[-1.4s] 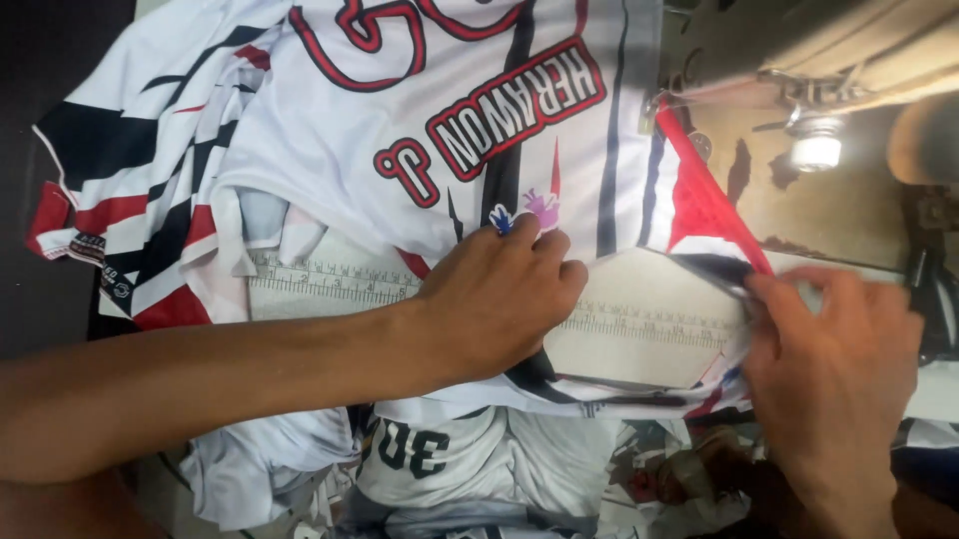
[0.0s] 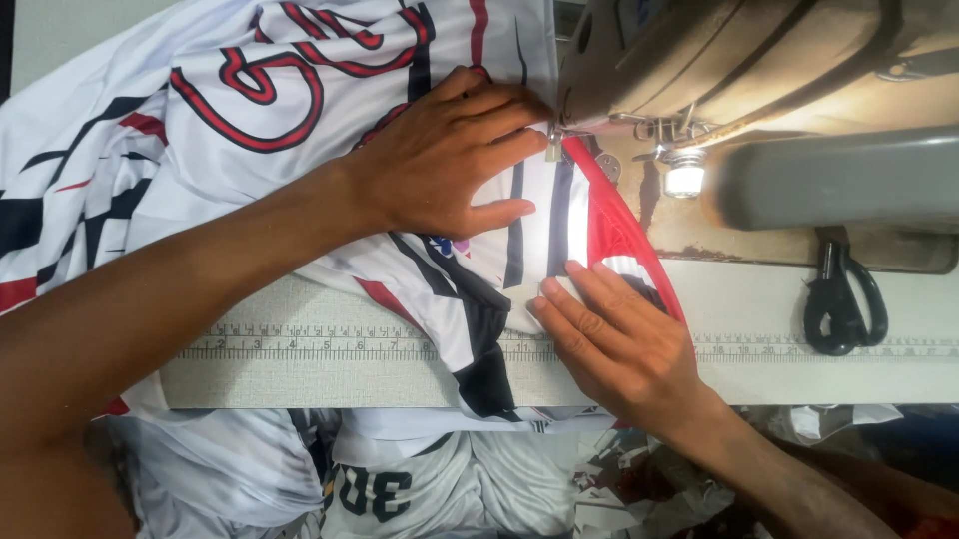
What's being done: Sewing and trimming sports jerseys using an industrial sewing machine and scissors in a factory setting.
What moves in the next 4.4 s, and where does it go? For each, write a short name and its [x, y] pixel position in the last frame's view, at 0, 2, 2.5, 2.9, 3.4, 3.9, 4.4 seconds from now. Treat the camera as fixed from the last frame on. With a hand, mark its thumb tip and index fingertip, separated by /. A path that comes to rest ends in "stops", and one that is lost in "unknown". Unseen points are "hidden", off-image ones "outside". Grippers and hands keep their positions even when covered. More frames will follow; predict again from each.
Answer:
white, red and black sports jersey: [337, 135] [316, 146] [262, 154] [299, 195] [325, 194] [348, 155] [335, 200]
left hand: [530, 207]/[532, 148] outside [328, 210]/[429, 146] [323, 331]/[326, 278] [505, 223]/[490, 224] [493, 244]/[491, 226] [532, 226]/[520, 215]
right hand: [550, 322]/[535, 307] [741, 146]/[825, 143] [518, 406]/[492, 332] [620, 326]/[615, 287] [566, 222]/[571, 210] [573, 241]/[546, 219] [603, 216]/[559, 187]

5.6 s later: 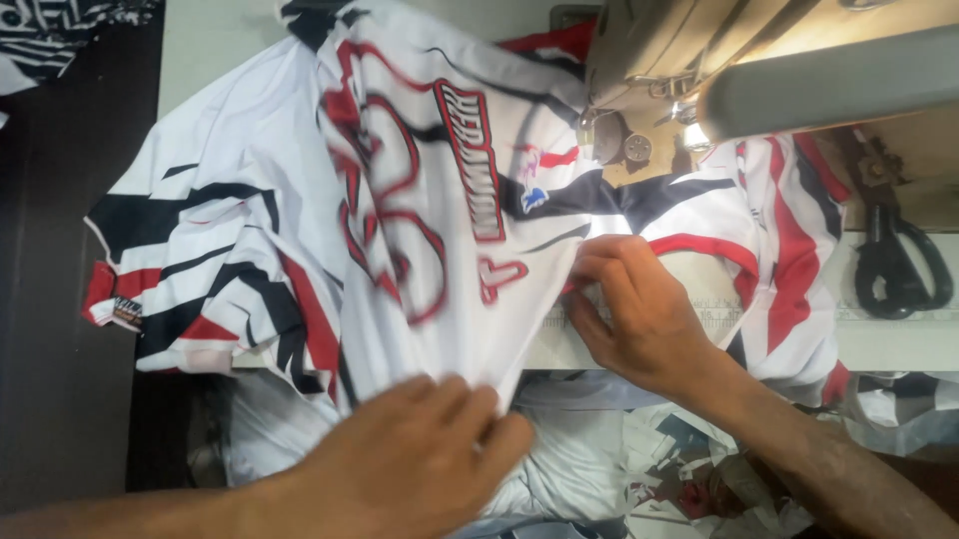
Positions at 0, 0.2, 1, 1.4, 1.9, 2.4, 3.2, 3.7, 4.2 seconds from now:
white, red and black sports jersey: [420, 225] [431, 238] [398, 204] [398, 200] [395, 187] [394, 177] [420, 191] [432, 186] [435, 161]
left hand: [486, 434]/[492, 438] [530, 477]/[564, 441] [561, 228]/[576, 203] [562, 221]/[576, 197] [562, 195]/[575, 174] [566, 188]/[572, 155] [491, 344]/[488, 335] [494, 293]/[526, 275] [459, 210]/[491, 197]
right hand: [571, 289]/[578, 270] [579, 262]/[574, 255] [598, 291]/[576, 272] [592, 286]/[570, 264] [598, 257]/[575, 243] [599, 243]/[578, 230] [603, 195]/[601, 182] [614, 198]/[621, 208] [597, 203]/[602, 205]

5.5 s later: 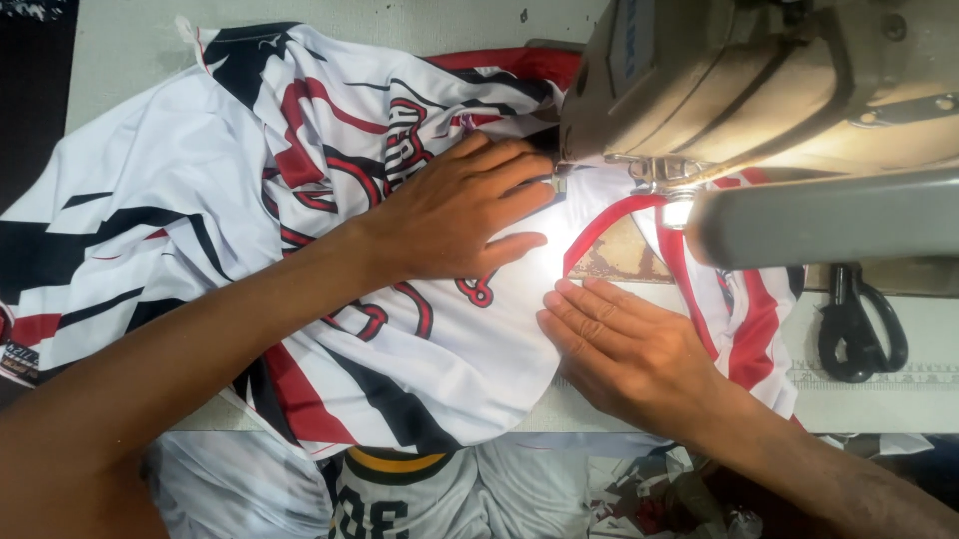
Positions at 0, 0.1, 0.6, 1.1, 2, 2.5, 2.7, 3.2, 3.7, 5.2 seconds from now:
white, red and black sports jersey: [352, 202] [350, 199] [356, 177] [426, 207] [411, 206] [400, 220] [392, 191] [378, 180] [401, 214] [365, 209]
left hand: [542, 237]/[538, 202] [541, 234]/[541, 195] [538, 158]/[557, 111] [380, 273]/[371, 268] [428, 328]/[421, 220] [413, 340]/[512, 342] [406, 299]/[463, 267] [433, 263]/[440, 240] [483, 353]/[523, 358] [543, 288]/[539, 252]
right hand: [556, 348]/[541, 320] [557, 341]/[540, 314] [564, 272]/[549, 242] [542, 263]/[574, 265] [555, 255]/[540, 230] [546, 262]/[535, 244] [550, 256]/[543, 246] [560, 249]/[552, 243] [561, 260]/[545, 242] [559, 377]/[540, 357]

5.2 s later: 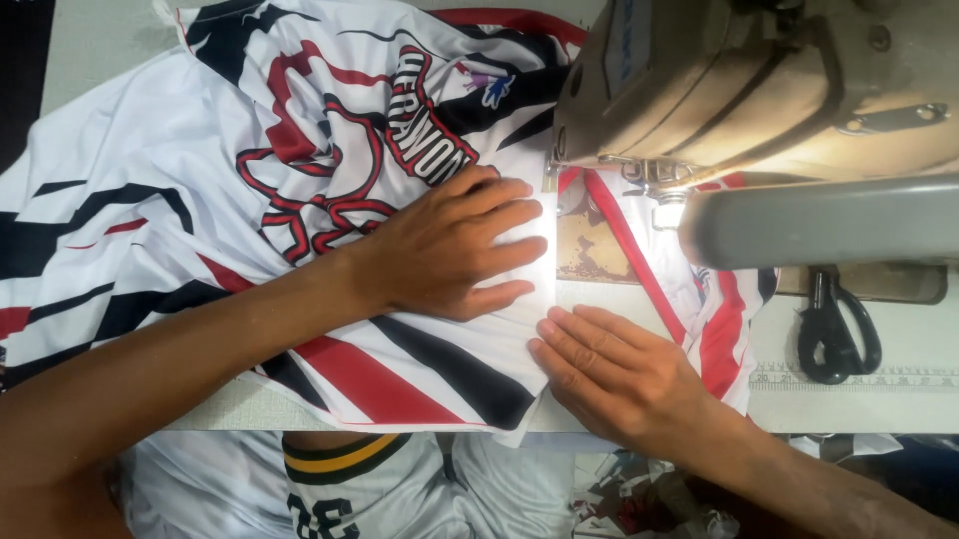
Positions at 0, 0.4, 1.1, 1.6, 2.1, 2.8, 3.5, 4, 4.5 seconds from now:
white, red and black sports jersey: [352, 202] [322, 159] [368, 181] [363, 181] [367, 179] [372, 174] [366, 175] [355, 193] [347, 194]
left hand: [531, 285]/[527, 248] [526, 223]/[534, 171] [493, 268]/[503, 233] [494, 253]/[515, 240] [505, 281]/[533, 280] [522, 309]/[540, 296] [529, 327]/[530, 308] [561, 262]/[550, 259] [539, 279]/[515, 250]
right hand: [546, 374]/[528, 353] [544, 308]/[531, 288] [532, 248]/[534, 247] [541, 249]/[534, 229] [540, 253]/[532, 243] [545, 263]/[531, 254] [551, 312]/[528, 297] [554, 358]/[537, 350] [548, 362]/[539, 347]

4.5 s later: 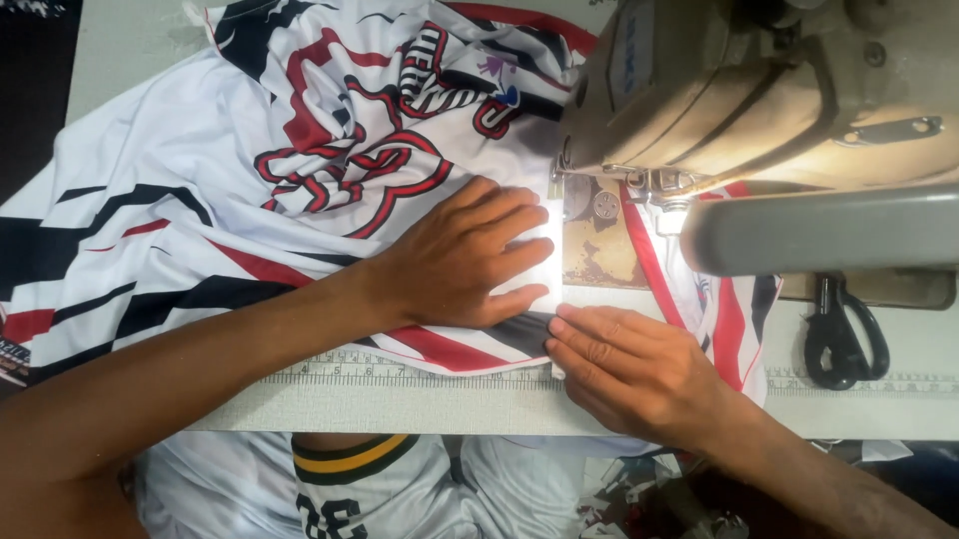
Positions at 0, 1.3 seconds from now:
white, red and black sports jersey: [360, 202] [342, 174]
left hand: [547, 286]/[523, 257] [542, 260]/[517, 227]
right hand: [556, 367]/[546, 353] [561, 312]/[554, 285]

